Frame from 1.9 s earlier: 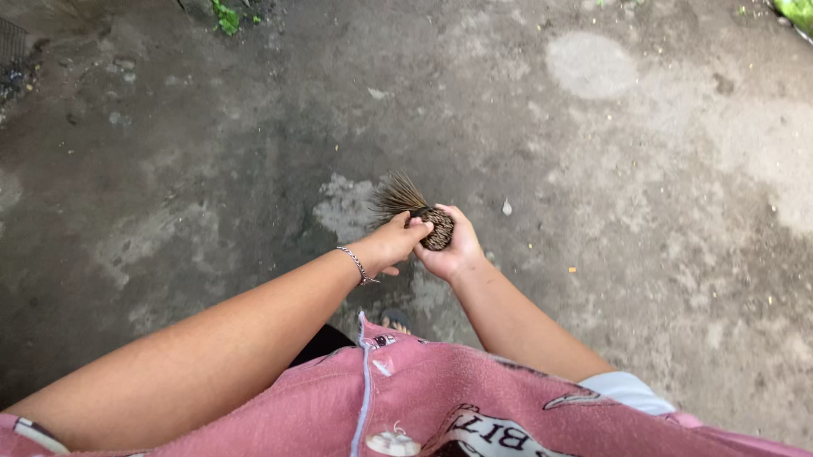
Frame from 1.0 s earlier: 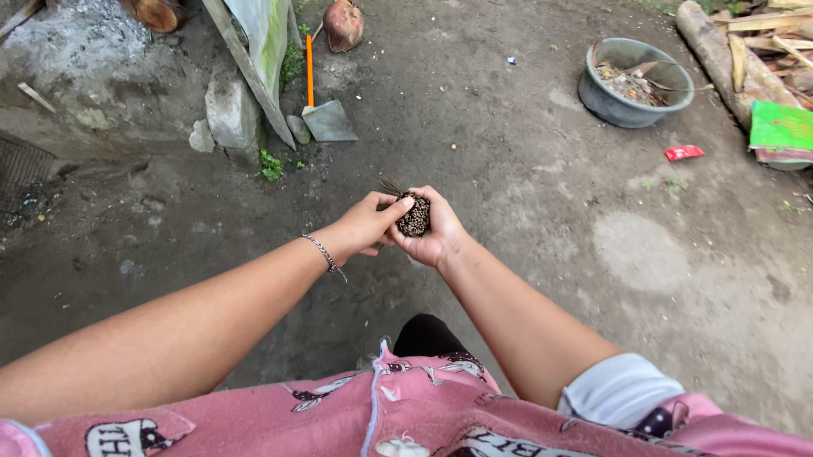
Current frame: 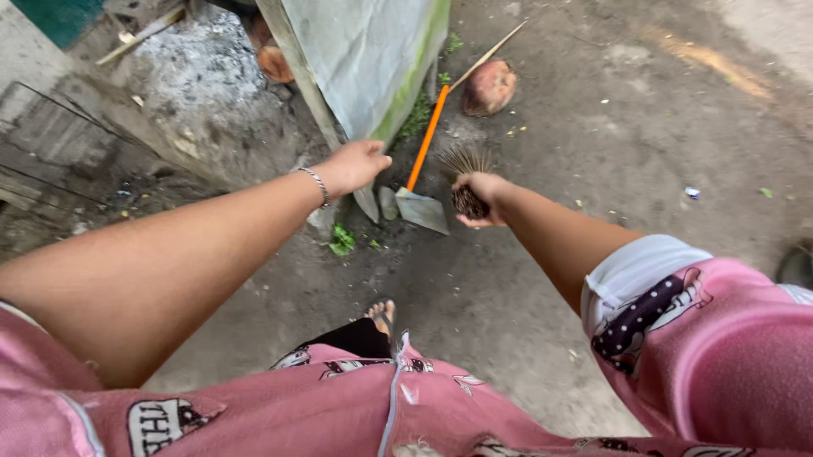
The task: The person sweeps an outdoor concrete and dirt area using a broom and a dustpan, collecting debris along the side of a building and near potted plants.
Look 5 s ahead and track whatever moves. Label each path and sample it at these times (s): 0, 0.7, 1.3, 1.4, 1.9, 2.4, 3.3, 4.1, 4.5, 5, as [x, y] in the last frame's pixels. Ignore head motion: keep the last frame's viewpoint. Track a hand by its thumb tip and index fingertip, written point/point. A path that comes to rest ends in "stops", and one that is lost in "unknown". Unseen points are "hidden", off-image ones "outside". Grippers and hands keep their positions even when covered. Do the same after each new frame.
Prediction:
stick broom: [469, 182] [422, 191] [431, 214] [429, 214] [436, 212] [427, 209] [439, 115] [384, 198] [305, 393] outside
dustpan with orange handle: [415, 199] [415, 199] [415, 199] [415, 164] [409, 169] [401, 159] [413, 106] [417, 251] outside outside
left hand: [388, 160]/[380, 144] [415, 73]/[404, 60] [424, 89]/[403, 71] [419, 87]/[398, 66] [394, 88]/[380, 57] [358, 85]/[361, 82] [406, 85]/[397, 93] [335, 228]/[339, 253] outside outside
right hand: [455, 187]/[463, 195] [421, 227]/[427, 211] [438, 249]/[439, 233] [436, 246]/[439, 233] [437, 238]/[446, 243] [429, 230]/[438, 234] [444, 98]/[427, 112] [378, 191]/[370, 200] [286, 376]/[308, 415] outside

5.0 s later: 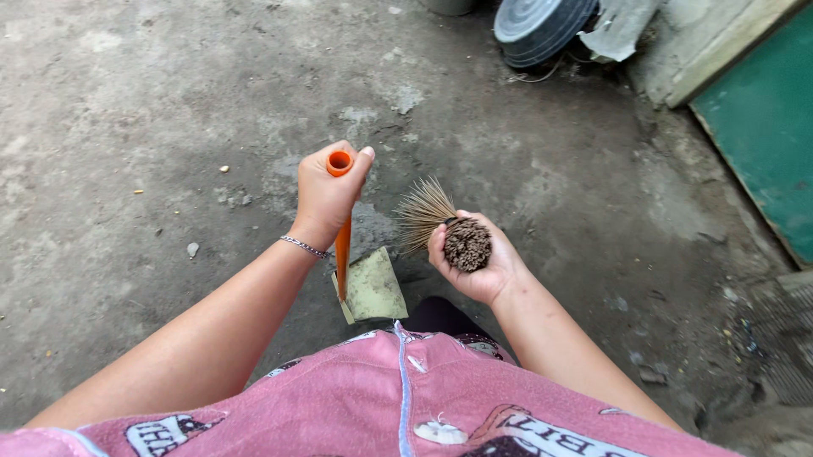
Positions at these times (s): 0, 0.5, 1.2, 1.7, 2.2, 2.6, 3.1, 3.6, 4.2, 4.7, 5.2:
stick broom: [447, 228] [508, 97] [531, 2] outside [449, 8] outside outside outside outside outside outside
dustpan with orange handle: [361, 286] [380, 160] [410, 39] outside [385, 9] [393, 2] outside outside outside outside outside
left hand: [370, 148]/[358, 177] outside/[337, 2] outside outside outside outside outside outside outside outside outside
right hand: [462, 212]/[449, 225] [532, 80]/[515, 87] outside outside outside/[442, 4] outside outside outside outside outside outside

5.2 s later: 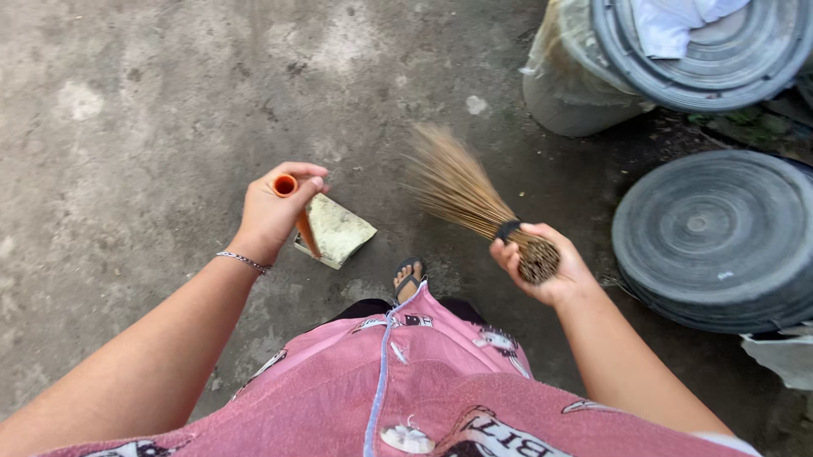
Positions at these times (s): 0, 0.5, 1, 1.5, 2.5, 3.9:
stick broom: [483, 209] [518, 164] [630, 141] [426, 12] outside outside
dustpan with orange handle: [324, 231] [366, 179] [363, 130] [319, 44] outside outside
left hand: [319, 186]/[323, 178] [355, 147]/[359, 136] [331, 88]/[330, 88] [266, 5]/[267, 14] outside outside
right hand: [532, 227]/[503, 236] [514, 151]/[509, 161] [644, 127]/[629, 138] [449, 0]/[439, 22] outside outside

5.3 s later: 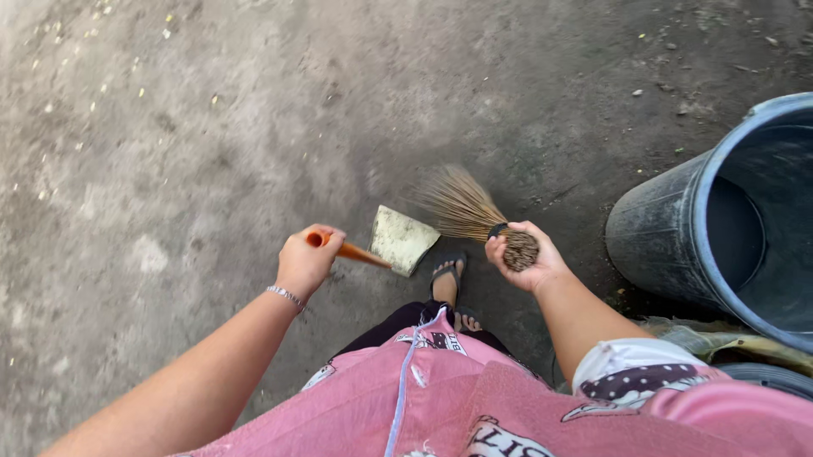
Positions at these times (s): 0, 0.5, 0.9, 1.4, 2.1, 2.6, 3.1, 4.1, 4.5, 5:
stick broom: [481, 220] [544, 189] [486, 114] [594, 65] outside outside outside outside outside outside
dustpan with orange handle: [393, 246] [371, 207] [389, 183] [462, 14] outside outside outside outside outside outside
left hand: [340, 236]/[338, 238] [334, 168]/[333, 177] [327, 102]/[337, 102] outside outside outside outside outside outside outside
right hand: [515, 224]/[498, 235] [547, 163]/[541, 170] [530, 118]/[504, 134] [594, 49]/[583, 63] outside outside outside outside outside outside

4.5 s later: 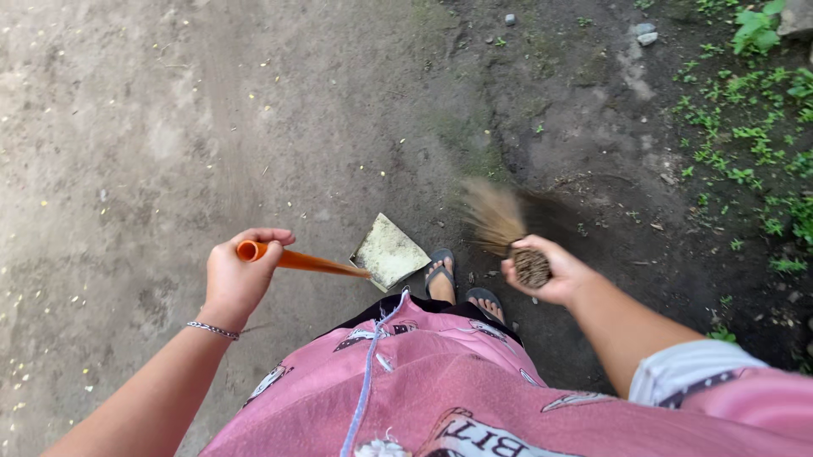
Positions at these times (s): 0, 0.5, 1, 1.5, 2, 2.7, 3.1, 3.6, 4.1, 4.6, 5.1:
stick broom: [512, 239] [699, 212] [608, 167] [679, 162] [743, 109] [588, 115] [341, 181] [485, 109] [402, 105] [356, 104] outside
dustpan with orange handle: [376, 258] [377, 206] [439, 176] [481, 165] [461, 165] [311, 224] [233, 241] [217, 227] [220, 210] [229, 168] [249, 94]
left hand: [276, 242]/[288, 234] [279, 198]/[290, 193] [322, 176]/[328, 171] [355, 170]/[362, 169] [320, 190]/[325, 188] [170, 280]/[174, 279] [113, 291]/[122, 283] [130, 259]/[134, 252] [163, 218]/[171, 215] [203, 156]/[209, 176] [127, 55]/[137, 73]
right hand: [520, 242]/[515, 251] [699, 210]/[686, 218] [688, 175]/[652, 196] [667, 152]/[663, 164] [762, 105]/[748, 122] [608, 106]/[603, 118] [354, 171]/[354, 186] [470, 98]/[473, 105] [443, 88]/[431, 108] [340, 102]/[345, 111] outside

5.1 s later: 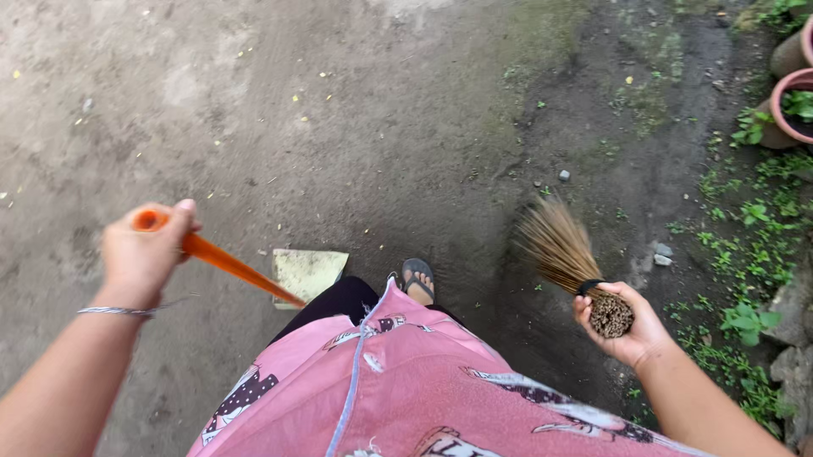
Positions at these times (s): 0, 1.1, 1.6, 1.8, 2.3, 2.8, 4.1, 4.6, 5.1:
stick broom: [578, 270] [513, 129] [622, 138] [701, 166] [650, 17] [719, 114] outside outside outside
dustpan with orange handle: [299, 282] [331, 69] [420, 32] [480, 1] outside outside outside outside outside
left hand: [192, 205]/[192, 223] outside/[253, 11] outside outside outside outside outside outside outside
right hand: [606, 282]/[587, 286] [510, 118]/[501, 127] [659, 156]/[629, 154] [726, 159]/[706, 162] [723, 58]/[677, 65] [725, 96]/[711, 102] outside outside outside

